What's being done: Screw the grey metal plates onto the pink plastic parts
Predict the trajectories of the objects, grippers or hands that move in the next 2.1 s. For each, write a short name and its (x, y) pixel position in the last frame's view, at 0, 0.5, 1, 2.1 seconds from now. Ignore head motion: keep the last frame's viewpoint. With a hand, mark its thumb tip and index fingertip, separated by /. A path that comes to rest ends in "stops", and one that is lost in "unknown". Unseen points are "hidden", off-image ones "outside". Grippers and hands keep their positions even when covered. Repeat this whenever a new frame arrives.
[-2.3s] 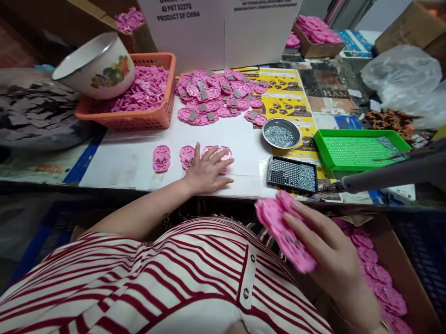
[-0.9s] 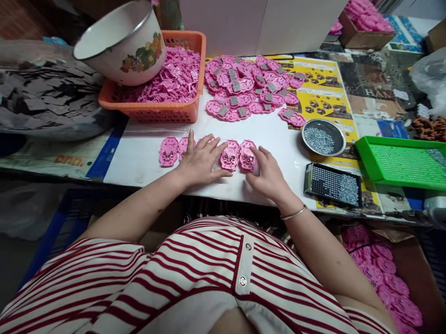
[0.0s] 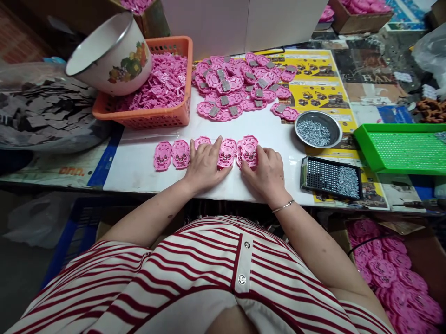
pink plastic part: (226, 153) (209, 155) stops
pink plastic part: (241, 153) (225, 153) stops
left hand: (229, 164)/(220, 136) (221, 151)/(199, 115) (262, 167)/(255, 136) (202, 154)/(188, 127)
right hand: (245, 161)/(255, 147) (247, 163)/(256, 154) (275, 156)/(284, 145) (262, 160)/(269, 149)

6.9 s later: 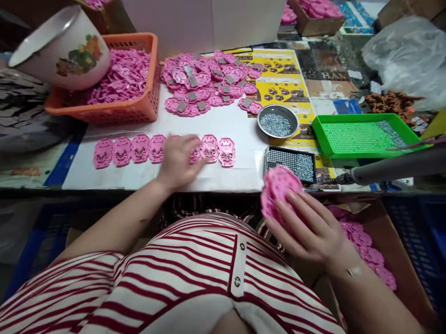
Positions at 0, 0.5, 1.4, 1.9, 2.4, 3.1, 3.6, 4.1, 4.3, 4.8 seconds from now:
pink plastic part: (194, 151) (170, 145) stops
pink plastic part: (226, 151) (220, 141) (203, 140) stops
pink plastic part: hidden (241, 143) (234, 153) (229, 151) (237, 153) (241, 153) (247, 152) (253, 150) (252, 144) (255, 147)
left hand: (203, 156)/(197, 142) (229, 162)/(232, 151) (232, 173)/(228, 138) (223, 172)/(222, 141) (231, 170)/(239, 153) (233, 162)/(245, 147) (231, 164)/(248, 153) (226, 163)/(241, 145) (226, 164)/(238, 144) (229, 172)/(237, 146)

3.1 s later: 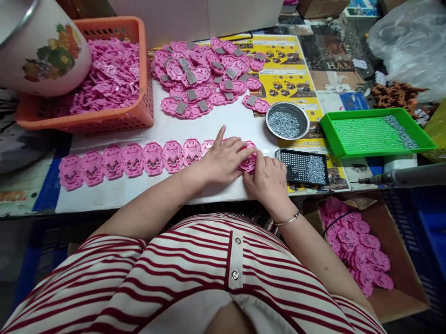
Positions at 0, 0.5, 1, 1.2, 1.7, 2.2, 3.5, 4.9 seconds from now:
pink plastic part: hidden (247, 163) (243, 163) (242, 162) (245, 156) (242, 151) (242, 151) hidden
pink plastic part: (249, 157) (255, 156) (261, 153) (261, 148) (264, 151) (265, 154) (266, 142) hidden
left hand: (242, 168)/(253, 150) (239, 169)/(255, 156) (234, 169)/(248, 148) (234, 170)/(245, 147) (238, 178)/(244, 149) (236, 172)/(239, 153) (22, 108)/outside outside
right hand: (247, 170)/(256, 151) (255, 170)/(263, 160) (256, 166)/(266, 157) (241, 172)/(250, 151) (247, 169)/(260, 146) (260, 170)/(267, 154) (260, 154)/(255, 132) (196, 135)/(188, 129)

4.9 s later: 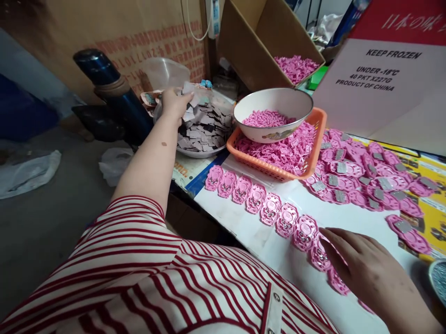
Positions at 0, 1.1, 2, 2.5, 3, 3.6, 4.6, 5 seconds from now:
handful of grey metal plates: (187, 100) (219, 185) (187, 186) (196, 188) (205, 194) (205, 192) (209, 199) (212, 205)
grey metal plate: hidden hidden (216, 172) hidden hidden (216, 174) (208, 178) (208, 178)
grey metal plate: hidden hidden hidden hidden hidden hidden (219, 176) (223, 191)
left hand: (194, 93)/(189, 89) (224, 171)/(224, 173) (186, 175)/(190, 172) (200, 176)/(200, 178) (210, 181)/(211, 185) (209, 178)/(208, 186) (216, 182)/(214, 186) (219, 187)/(221, 190)
right hand: (326, 244)/(319, 231) (228, 181)/(222, 178) (217, 171)/(216, 169) (214, 170)/(213, 169) (205, 176)/(212, 177) (211, 169)/(223, 173) (221, 176)/(222, 177) (231, 188)/(222, 189)

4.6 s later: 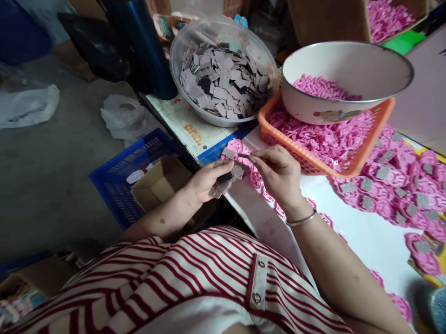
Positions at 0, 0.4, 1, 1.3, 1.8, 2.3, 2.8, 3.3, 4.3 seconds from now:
handful of grey metal plates: (226, 180) (230, 187) (240, 180) (227, 175) (239, 183) (241, 186) (243, 190) (248, 190) (249, 193)
grey metal plate: (244, 156) (246, 174) (251, 165) (260, 171) (255, 172) (265, 174) (261, 179) (265, 177) (240, 172)
left hand: (239, 162)/(234, 166) (244, 170)/(242, 172) (257, 169)/(248, 171) (242, 163)/(233, 162) (255, 173)/(246, 172) (258, 177)/(246, 174) (263, 182)/(254, 177) (268, 181)/(256, 179) (269, 186)/(256, 181)
right hand: (250, 157)/(248, 158) (258, 174)/(245, 173) (256, 167)/(256, 171) (265, 169)/(264, 174) (257, 168)/(259, 182) (275, 165)/(273, 175) (280, 188)/(268, 184) (276, 184)/(269, 177) (274, 181)/(270, 191)

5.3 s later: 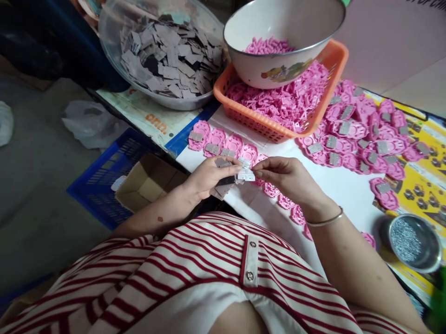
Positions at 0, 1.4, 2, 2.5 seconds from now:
handful of grey metal plates: (227, 173) (237, 181) (240, 185) (236, 184)
grey metal plate: hidden hidden (258, 176) (271, 186)
left hand: (245, 167)/(238, 165) (255, 171)/(248, 169) (259, 176)/(250, 171) (254, 173)/(243, 168)
right hand: (252, 171)/(253, 169) (252, 172)/(254, 180) (263, 171)/(266, 176) (278, 184)/(280, 185)

